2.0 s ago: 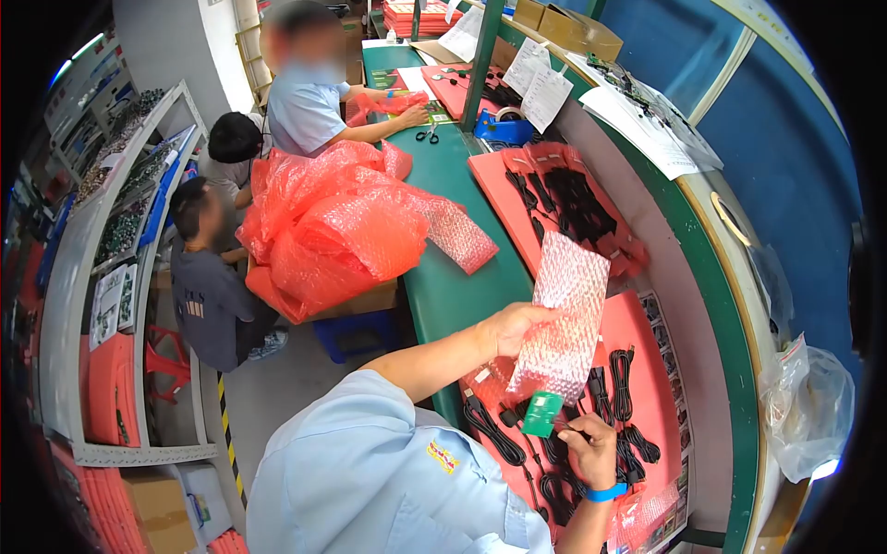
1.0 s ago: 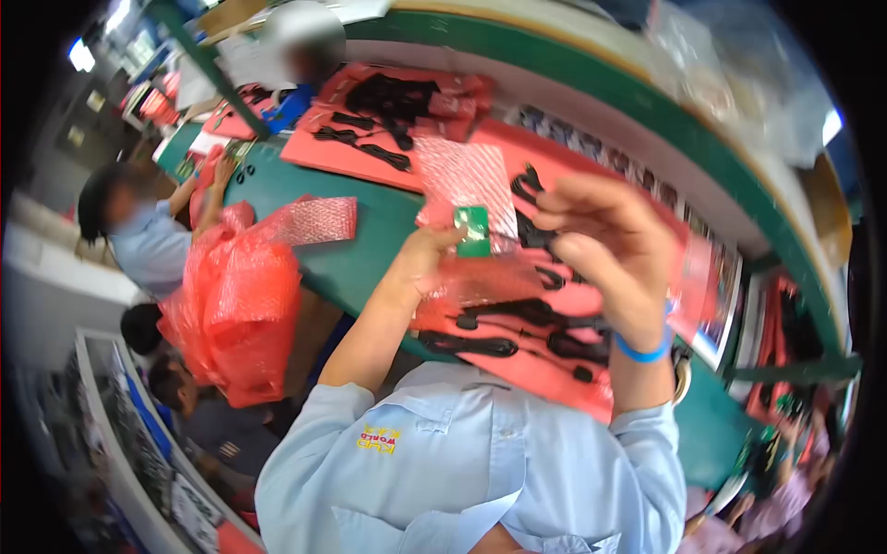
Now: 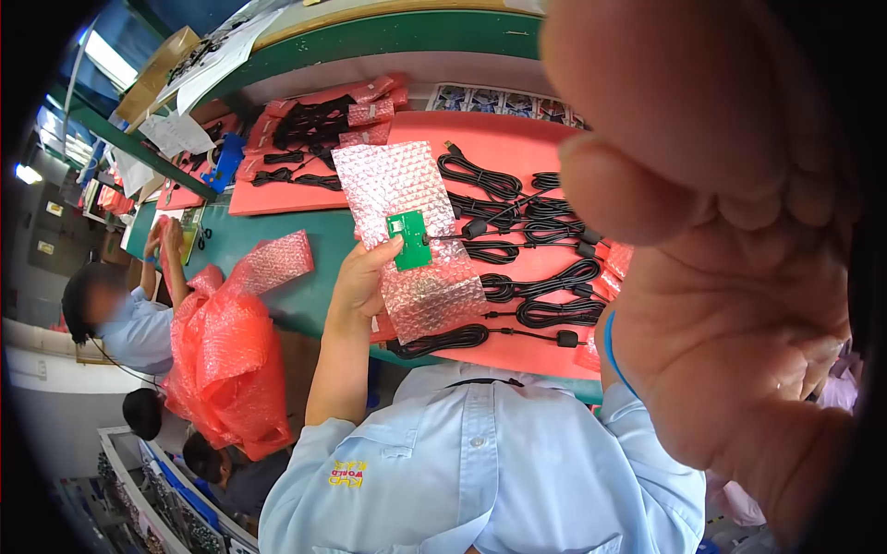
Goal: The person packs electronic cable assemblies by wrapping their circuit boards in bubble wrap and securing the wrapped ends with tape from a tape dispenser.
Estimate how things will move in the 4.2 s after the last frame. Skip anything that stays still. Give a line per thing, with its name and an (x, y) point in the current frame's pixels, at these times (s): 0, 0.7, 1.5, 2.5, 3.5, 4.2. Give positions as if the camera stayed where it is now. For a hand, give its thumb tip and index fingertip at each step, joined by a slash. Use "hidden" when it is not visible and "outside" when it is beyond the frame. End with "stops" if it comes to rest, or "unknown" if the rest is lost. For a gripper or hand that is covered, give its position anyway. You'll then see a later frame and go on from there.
green circuit board with black cable: (409, 240) (407, 239) (409, 237) (411, 250) (398, 243) (401, 257)
pink bubble wrap sheet: (409, 238) (407, 241) (407, 232) (412, 272) (399, 271) (396, 260)
left hand: (400, 239)/(411, 221) (396, 238)/(405, 219) (391, 237)/(403, 221) (370, 229)/(393, 214) (392, 256)/(401, 225) (401, 277)/(407, 226)
right hand: (614, 369)/(603, 222) (518, 158)/(515, 131) (449, 248)/(448, 229) (460, 241)/(415, 222) (450, 301)/(398, 276) (418, 251)/(419, 242)

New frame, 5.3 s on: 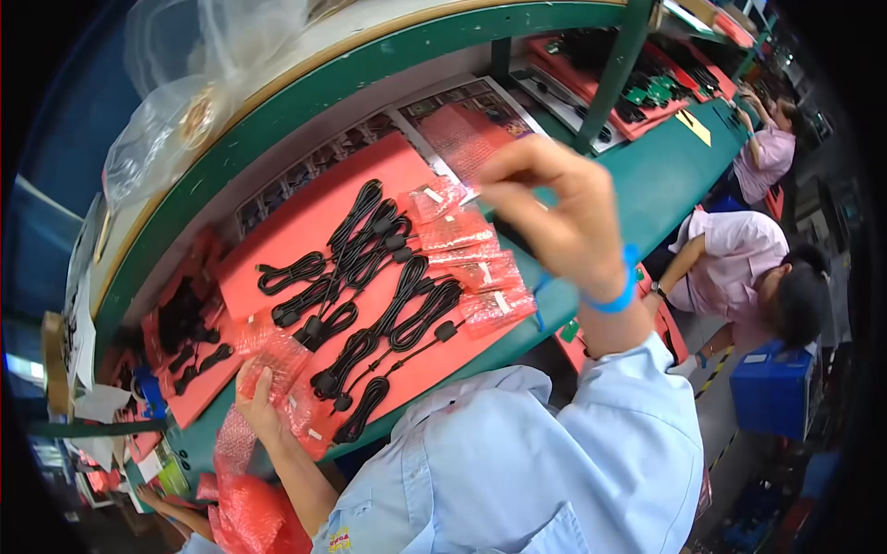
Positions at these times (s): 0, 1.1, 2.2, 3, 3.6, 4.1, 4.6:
green circuit board with black cable: (277, 363) (269, 357) (293, 357) (285, 366) (276, 364) (266, 342) (266, 342)
pink bubble wrap sheet: (273, 366) (264, 359) (290, 361) (284, 368) (273, 366) (264, 344) (264, 344)
small piece of white tape: hidden (563, 237) (407, 320) (262, 354) hidden hidden (247, 354)
left hand: (266, 372)/(253, 358) (259, 365)/(248, 352) (262, 368)/(259, 361) (249, 375)/(251, 366) (254, 373)/(222, 362) (228, 332)/(210, 331) (266, 379)/(257, 385)
right hand: (491, 190)/(492, 179) (570, 240)/(569, 224) (407, 312)/(389, 279) (258, 367)/(245, 339) (261, 372)/(255, 363) (337, 305)/(323, 266) (472, 216)/(471, 217)

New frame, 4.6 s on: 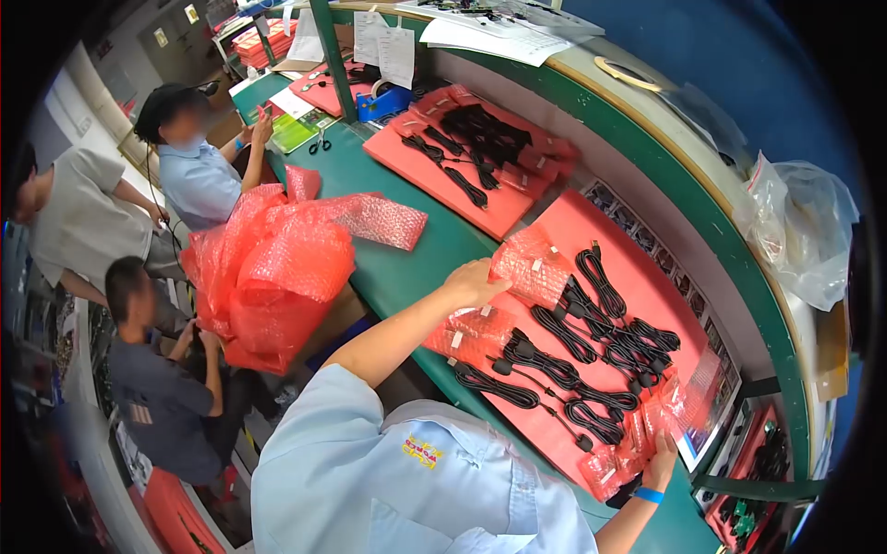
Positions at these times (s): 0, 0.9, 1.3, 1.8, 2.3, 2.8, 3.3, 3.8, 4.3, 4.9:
green circuit board with black cable: (538, 277) (538, 277) (545, 265) (456, 129) (437, 88) (439, 111) hidden hidden hidden hidden
pink bubble wrap sheet: (535, 276) (535, 276) (542, 265) (443, 122) (426, 83) (427, 104) (411, 102) hidden hidden hidden
small piece of white tape: (536, 265) (536, 265) (549, 254) (450, 113) hidden hidden hidden hidden hidden hidden
pink foam tray of cables: (582, 346) (568, 343) (577, 353) (506, 227) (469, 148) (475, 162) stops
left hand: (511, 284)/(486, 263) (525, 294)/(509, 256) (517, 286)/(522, 244) (429, 141)/(437, 121) (414, 91)/(414, 77) (417, 109)/(414, 99) (441, 127)/(447, 113) (523, 235)/(535, 218) (509, 296)/(506, 272) (492, 289)/(487, 266)
right hand: (664, 430)/(658, 427) (664, 356)/(655, 347) (721, 449)/(716, 441) (652, 283)/(656, 283) (555, 165)/(552, 165) (546, 193)/(548, 190) (547, 173)/(566, 170) (732, 470)/(740, 458) (660, 508)/(662, 507) (694, 409)/(701, 422)

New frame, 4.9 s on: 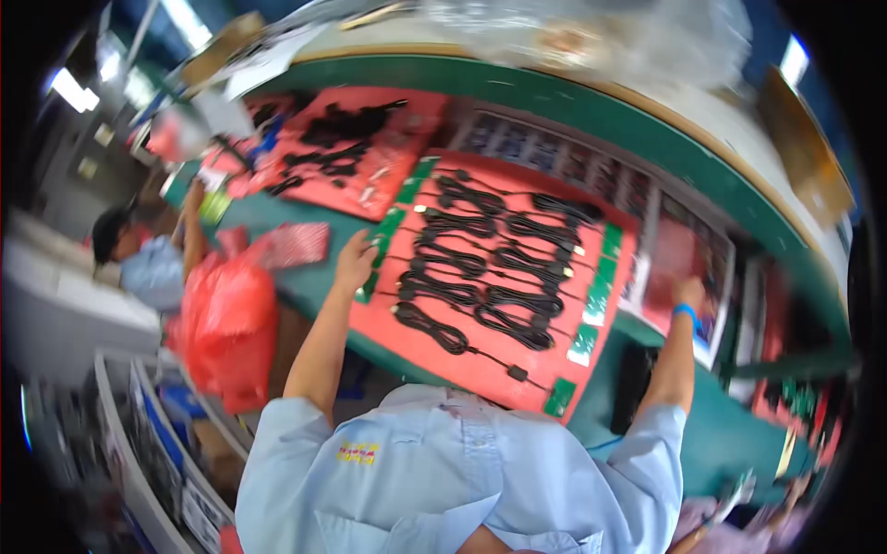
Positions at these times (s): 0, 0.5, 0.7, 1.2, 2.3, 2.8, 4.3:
pink bubble wrap sheet: (672, 260) (674, 266) (695, 270) (521, 218) (353, 240) (352, 258) (344, 305)
left hand: (374, 249)/(366, 233) (366, 257)/(358, 246) (371, 281)/(359, 272) (362, 285)/(356, 281) (341, 260)/(322, 217) (331, 279)/(337, 231) (348, 309)/(361, 287)
right hand: (671, 274)/(688, 284) (682, 285)/(687, 289) (701, 297)/(708, 290) (516, 243)/(517, 230) (370, 277)/(364, 253) (373, 280)/(365, 256) (367, 330)/(337, 287)

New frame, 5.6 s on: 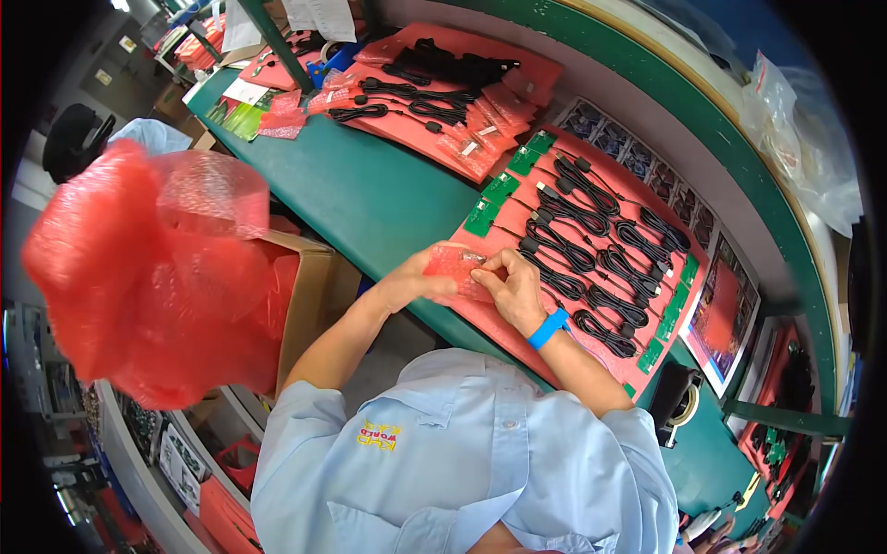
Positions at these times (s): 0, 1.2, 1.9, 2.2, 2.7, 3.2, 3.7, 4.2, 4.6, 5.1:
pink bubble wrap sheet: (459, 271) (440, 243) (446, 240) (447, 244) (471, 257) (466, 262) (466, 261) (461, 276) stops
green circuit board with black cable: (464, 271) (449, 249) (455, 246) (454, 247) (475, 260) (467, 266) (468, 265) (463, 278) stops
small piece of white tape: hidden hidden (664, 435) (669, 441) (497, 260) (484, 245) (478, 249) (471, 252) stops
left hand: (455, 281)/(467, 252) (471, 253)/(471, 230) (472, 245)/(471, 224) (484, 247)/(482, 229) (470, 246)/(469, 239) (467, 245)/(469, 243) (468, 246)/(466, 240) (464, 269)/(463, 258) (465, 236)/(459, 230) (480, 228)/(459, 213)
right hand: (479, 272)/(491, 272) (674, 436)/(680, 431) (663, 452)/(671, 446) (667, 464)/(676, 451) (497, 264)/(509, 236) (473, 252)/(495, 230) (475, 251)/(479, 241) (467, 283)/(471, 261) (732, 306)/(738, 303) (724, 325)/(723, 335)

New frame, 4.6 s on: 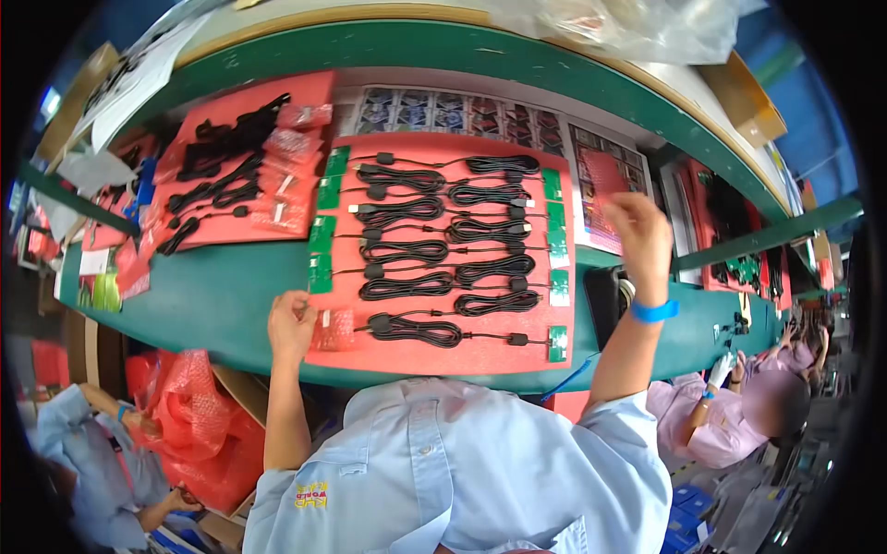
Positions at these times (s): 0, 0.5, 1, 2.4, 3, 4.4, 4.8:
pink bubble wrap sheet: (604, 187) (604, 187) (602, 182) (377, 199) (281, 239) (298, 323) (301, 354)
green circuit board with black cable: (320, 273) (320, 273) (318, 271) hidden (316, 296) (324, 308) (317, 312)
left hand: (314, 302)/(306, 300) (323, 285)/(299, 282) (326, 284)/(306, 283) (329, 322)/(321, 311) (303, 292)/(308, 285) (275, 305)/(293, 282) (251, 308)/(279, 299)
right hand: (609, 207)/(615, 199) (623, 201)/(628, 210) (598, 197)/(614, 182) (375, 226)/(372, 190) (348, 294)/(322, 276) (349, 305)/(317, 273) (353, 308)/(328, 303)

